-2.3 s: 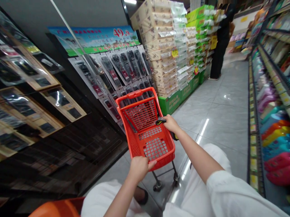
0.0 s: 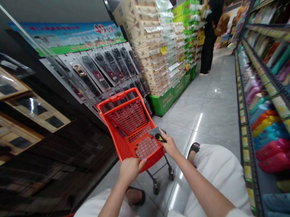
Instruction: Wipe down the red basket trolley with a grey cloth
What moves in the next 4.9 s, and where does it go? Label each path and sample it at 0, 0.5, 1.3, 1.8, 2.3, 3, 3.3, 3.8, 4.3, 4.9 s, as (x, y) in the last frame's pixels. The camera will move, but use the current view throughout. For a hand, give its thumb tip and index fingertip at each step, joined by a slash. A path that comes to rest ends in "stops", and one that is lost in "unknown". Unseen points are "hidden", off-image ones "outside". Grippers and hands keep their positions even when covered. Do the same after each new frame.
red basket trolley: (133, 133) (137, 132) (144, 137) (122, 144) (117, 143) (118, 139) (121, 138) (120, 139) (119, 138) (115, 138)
grey cloth with yellow lining: (157, 134) (163, 128) (169, 124) (156, 129) (153, 126) (162, 137) (163, 130) (162, 128) (160, 123) (153, 117)
left hand: (145, 157)/(138, 167) (164, 165)/(155, 166) (175, 178)/(164, 178) (159, 172)/(153, 172) (154, 160)/(148, 166) (153, 159)/(146, 168) (155, 157)/(147, 166) (154, 157)/(147, 165) (158, 150)/(151, 157) (161, 146)/(152, 153)
right hand: (158, 140)/(154, 134) (168, 133)/(161, 127) (170, 128)/(167, 124) (159, 132)/(154, 130) (156, 131)/(152, 127) (158, 131)/(156, 132) (160, 129)/(158, 129) (160, 130)/(158, 129) (160, 124)/(159, 124) (155, 120)/(151, 118)

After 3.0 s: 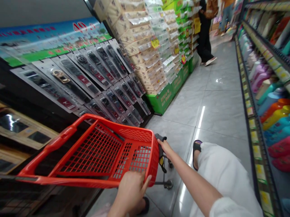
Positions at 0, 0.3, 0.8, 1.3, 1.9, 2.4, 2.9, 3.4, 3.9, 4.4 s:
grey cloth with yellow lining: (160, 142) (160, 135) (159, 133) (156, 128) (148, 121) (149, 133) (153, 140) (157, 131) (155, 126) (157, 129)
left hand: (149, 175)/(143, 185) (151, 173)/(144, 182) (150, 172)/(144, 181) (154, 163)/(148, 170) (157, 159)/(149, 165) (155, 159)/(149, 166) (155, 156)/(149, 165) (153, 156)/(150, 164) (119, 165)/(118, 170) (122, 161)/(122, 167)
right hand: (155, 137)/(153, 138) (157, 134)/(155, 133) (157, 136)/(155, 134) (156, 130)/(155, 129) (151, 124)/(146, 123) (154, 139)/(148, 133) (156, 142)/(153, 136) (156, 134)/(153, 130) (156, 133)/(153, 130) (157, 140)/(154, 133)

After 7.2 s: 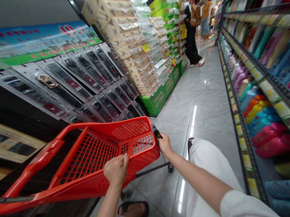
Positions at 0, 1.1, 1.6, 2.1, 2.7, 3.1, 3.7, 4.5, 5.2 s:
red basket trolley: (101, 160) (103, 158) (103, 157) (103, 157) (102, 158) (102, 160) (104, 158) (110, 158) (108, 166)
grey cloth with yellow lining: (157, 133) hidden hidden (161, 136) (147, 124) (148, 128) (154, 136) (162, 128) (164, 127)
left hand: (125, 154)/(123, 163) (130, 145)/(128, 152) (129, 146)/(128, 153) (126, 150)/(124, 157) (129, 150)/(128, 158) (130, 148)/(129, 155) (104, 166)/(100, 169) (123, 160)/(120, 164) (128, 163)/(126, 170)

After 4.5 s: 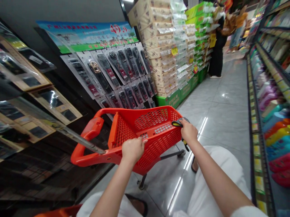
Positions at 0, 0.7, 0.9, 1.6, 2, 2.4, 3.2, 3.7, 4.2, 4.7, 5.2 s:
red basket trolley: (134, 136) (133, 140) (128, 139) (126, 136) (126, 135) (122, 137) (125, 137) stops
grey cloth with yellow lining: (179, 124) (182, 123) (167, 126) (177, 117) (173, 118) (163, 126) (168, 113) (171, 118) (175, 123) (175, 125) (171, 132)
left hand: (145, 140)/(140, 143) (149, 143)/(145, 148) (138, 144)/(133, 149) (134, 141)/(128, 147) (135, 140)/(129, 146) (136, 139)/(129, 145) stops
right hand: (184, 127)/(179, 120) (178, 128)/(172, 122) (170, 131)/(164, 124) (176, 119)/(173, 117) (169, 122)/(167, 119) (159, 130)/(160, 125) (169, 116)/(168, 115) (172, 120)/(170, 116) (174, 126)/(173, 123) (174, 127)/(172, 124) (170, 131)/(169, 130)

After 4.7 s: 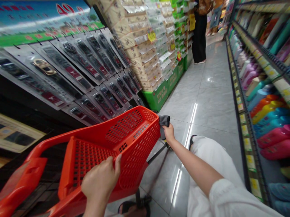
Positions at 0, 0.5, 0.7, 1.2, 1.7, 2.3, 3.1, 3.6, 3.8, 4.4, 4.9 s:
red basket trolley: (103, 156) (101, 158) (99, 157) (96, 155) (91, 162) (89, 164) (89, 170) (75, 179) (61, 195) (39, 216) outside
grey cloth with yellow lining: (164, 124) (161, 132) (161, 122) (140, 123) (132, 137) (148, 139) (146, 127) (138, 124) (129, 140) (95, 182) (97, 178)
left hand: (118, 157)/(109, 169) (117, 155)/(108, 166) (115, 155)/(108, 166) (118, 151)/(113, 161) (113, 152)/(111, 161) (113, 151)/(112, 160) (113, 151)/(113, 159) (102, 178)/(108, 168) outside unknown
right hand: (163, 127)/(161, 123) (160, 132)/(159, 130) (159, 124)/(159, 121) (147, 127)/(141, 122) (138, 142)/(133, 132) (144, 142)/(142, 141) (141, 136)/(142, 130) (141, 133)/(136, 123) (134, 151)/(119, 142) (109, 183)/(79, 182) (106, 185)/(76, 184)

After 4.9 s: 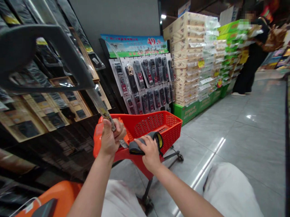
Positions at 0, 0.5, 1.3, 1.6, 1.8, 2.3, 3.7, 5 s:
red basket trolley: (141, 137) (154, 133) (151, 135) (144, 132) (143, 132) (150, 133) (154, 136) (164, 125)
grey cloth with yellow lining: (145, 143) (180, 123) (166, 134) (146, 145) (143, 147) (180, 119) (170, 127) (175, 128)
left hand: (105, 119)/(119, 132) (105, 116)/(118, 131) (111, 117)/(121, 133) (106, 118)/(117, 133) (106, 118)/(117, 133) (106, 117)/(118, 131) (110, 116)/(121, 130) (126, 108)/(130, 124)
right hand: (148, 151)/(135, 139) (182, 129)/(178, 121) (165, 140)/(163, 132) (146, 153)/(144, 142) (143, 154)/(138, 146) (177, 122)/(175, 119) (167, 135)/(160, 128) (171, 130)/(173, 126)

